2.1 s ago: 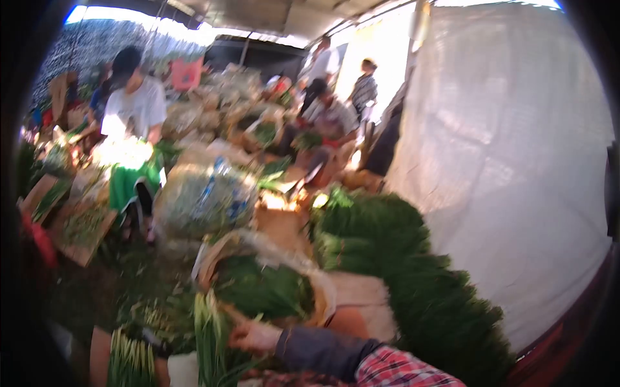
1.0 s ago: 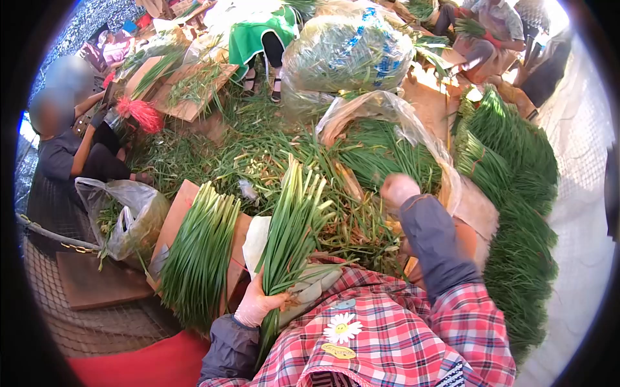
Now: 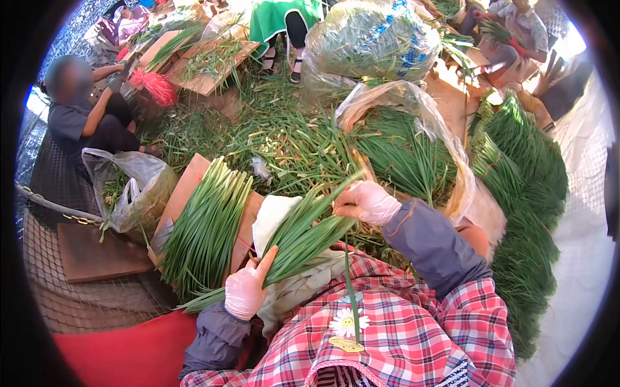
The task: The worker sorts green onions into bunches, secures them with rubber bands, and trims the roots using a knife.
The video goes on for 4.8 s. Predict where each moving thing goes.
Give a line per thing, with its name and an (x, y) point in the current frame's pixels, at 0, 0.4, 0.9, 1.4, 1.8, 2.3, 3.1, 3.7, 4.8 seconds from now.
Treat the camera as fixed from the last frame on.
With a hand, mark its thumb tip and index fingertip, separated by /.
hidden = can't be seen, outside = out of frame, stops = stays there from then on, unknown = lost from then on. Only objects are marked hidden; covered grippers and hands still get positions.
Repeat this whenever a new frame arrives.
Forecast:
small handful of green onions: (300, 240) (297, 242) (303, 242) (305, 237) (305, 233) (320, 192) (423, 143) (356, 227) (374, 247)
left hand: (262, 282)/(274, 247) (264, 290)/(268, 251) (267, 287)/(278, 254) (269, 287)/(273, 249) (271, 281)/(271, 243) (314, 263)/(304, 223) (401, 244)/(402, 191) (316, 210)/(331, 182) (364, 209)/(364, 191)
right hand: (340, 215)/(337, 205) (417, 186)/(418, 186) (332, 213)/(330, 205) (370, 204)/(364, 200) (338, 228)/(340, 209) (435, 183)/(421, 193) (407, 162)/(400, 153) (354, 248)/(375, 220) (364, 188)/(368, 182)

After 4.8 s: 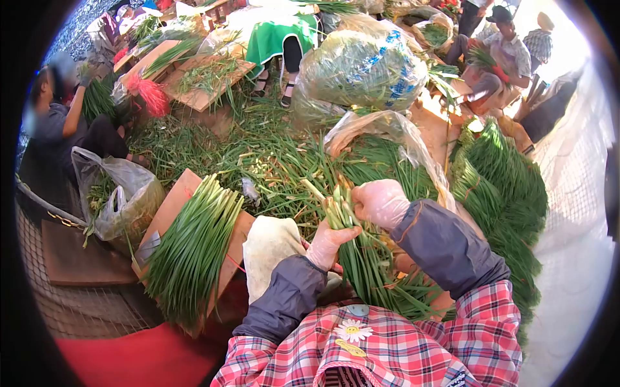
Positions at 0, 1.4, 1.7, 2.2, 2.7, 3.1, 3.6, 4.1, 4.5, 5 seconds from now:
small handful of green onions: (366, 263) (363, 269) (347, 245) (355, 259) (359, 259) (360, 261) (361, 261) (370, 266) (349, 267) (340, 266)
left hand: (357, 229)/(357, 212) (361, 235)/(363, 215) (338, 200)/(335, 186) (343, 216)/(344, 195) (352, 225)/(348, 197) (360, 225)/(352, 197) (345, 224)/(347, 206) (366, 232)/(368, 210) (341, 237)/(342, 214) (324, 232)/(318, 208)
right hand: (357, 209)/(361, 204) (345, 185)/(330, 163) (336, 256)/(336, 227) (352, 232)/(345, 228) (335, 214)/(347, 195) (345, 214)/(348, 197) (352, 217)/(351, 210) (359, 222)/(363, 220) (374, 185)/(374, 194) (328, 224)/(325, 221)

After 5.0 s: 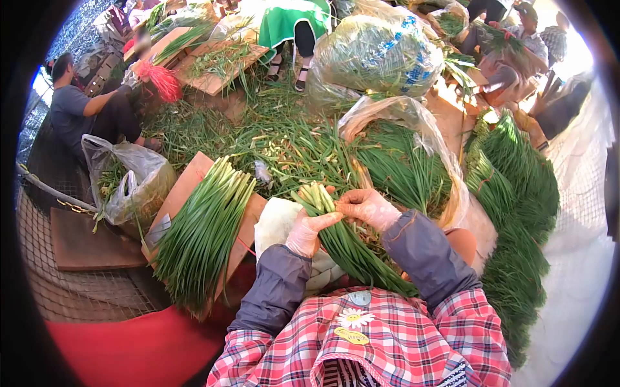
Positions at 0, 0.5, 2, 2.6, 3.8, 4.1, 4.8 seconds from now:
small handful of green onions: (351, 252) (343, 249) (265, 201) (314, 135) (459, 178) (379, 205) (338, 208)
left hand: (336, 216)/(331, 191) (334, 206)/(329, 192) (188, 173)/(191, 161) (281, 110)/(269, 94) (396, 225)/(400, 200) (373, 183)/(397, 166) (336, 205)/(349, 182)
right hand: (341, 208)/(338, 204) (321, 217)/(323, 192) (368, 241)/(364, 230) (359, 221)/(329, 231) (472, 202)/(442, 181) (396, 224)/(363, 242) (387, 229)/(384, 229)

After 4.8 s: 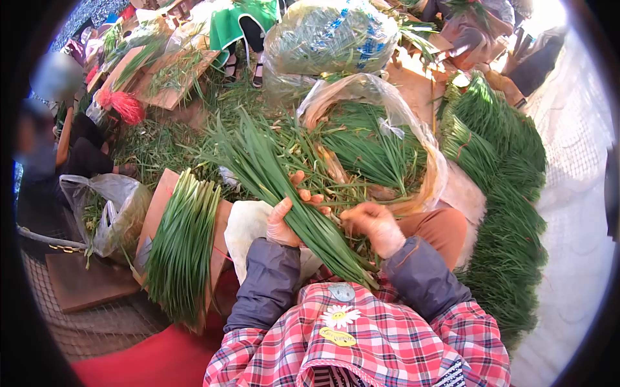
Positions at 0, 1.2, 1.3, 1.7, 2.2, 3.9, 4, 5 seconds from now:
small handful of green onions: (291, 203) (272, 201) (268, 201) (180, 215) (170, 204) (177, 190) (170, 192) (166, 228)
left hand: (287, 201)/(300, 174) (287, 212)/(283, 184) (289, 210)/(283, 184) (154, 208)/(148, 191) (159, 196)/(149, 183) (178, 173)/(169, 164) (180, 174)/(170, 164) (153, 266)/(160, 258)
right hand: (351, 216)/(348, 217) (331, 238)/(332, 235) (339, 220)/(337, 224) (366, 223)/(364, 216) (242, 210)/(226, 153) (325, 210)/(323, 174) (298, 200)/(288, 135) (188, 206)/(165, 203)

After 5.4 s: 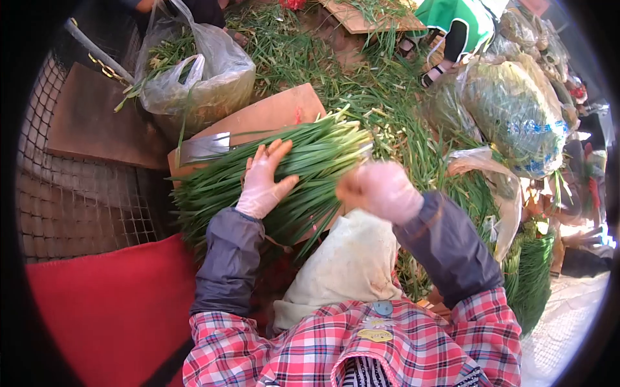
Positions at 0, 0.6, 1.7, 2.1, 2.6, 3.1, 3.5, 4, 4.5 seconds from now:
large bunch of green onions: (276, 182) (273, 220) (284, 173) (280, 173) (270, 163) (274, 156) (282, 155) (286, 162) (282, 155)
thin red tie band: (314, 228) (314, 228) (314, 228) (314, 228) (327, 204) (342, 176) (304, 181) (304, 181) (311, 189)
left hand: (292, 181)/(287, 144) (210, 303)/(228, 217) (327, 217)/(309, 152) (304, 194)/(306, 144) (296, 188)/(300, 133) (295, 184)/(298, 130) (302, 157)/(300, 126) (335, 121)/(333, 113) (321, 130)/(322, 114)
right hand: (341, 195)/(346, 192) (249, 262)/(245, 227) (338, 200)/(338, 194) (419, 192)/(419, 188) (318, 214)/(319, 212) (345, 177)/(344, 176) (316, 181)/(313, 176) stops

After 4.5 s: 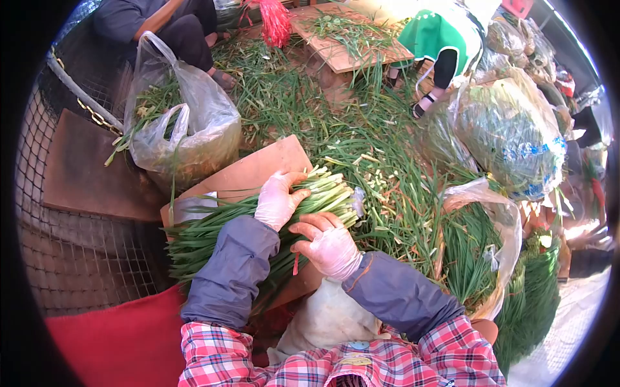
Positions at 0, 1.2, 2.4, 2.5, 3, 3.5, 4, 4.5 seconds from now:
large bunch of green onions: (266, 224) (264, 246) (271, 246) (269, 247) (263, 247) (258, 254) (252, 260) (250, 262)
thin red tie band: (296, 261) (313, 259) (314, 259) (314, 259) (288, 213) (296, 249) stops
left hand: (305, 195)/(305, 177) (286, 203)/(280, 209) (289, 204)/(283, 204) (287, 208)/(283, 207) (288, 212)/(286, 209) (287, 212)/(287, 212) (287, 218)/(288, 216) (287, 222)/(288, 218)
right hand: (303, 251)/(301, 248) (308, 253)/(309, 246) (306, 253)/(308, 246) (307, 253)/(309, 246) (300, 285)/(303, 279) (288, 233)/(294, 235) stops

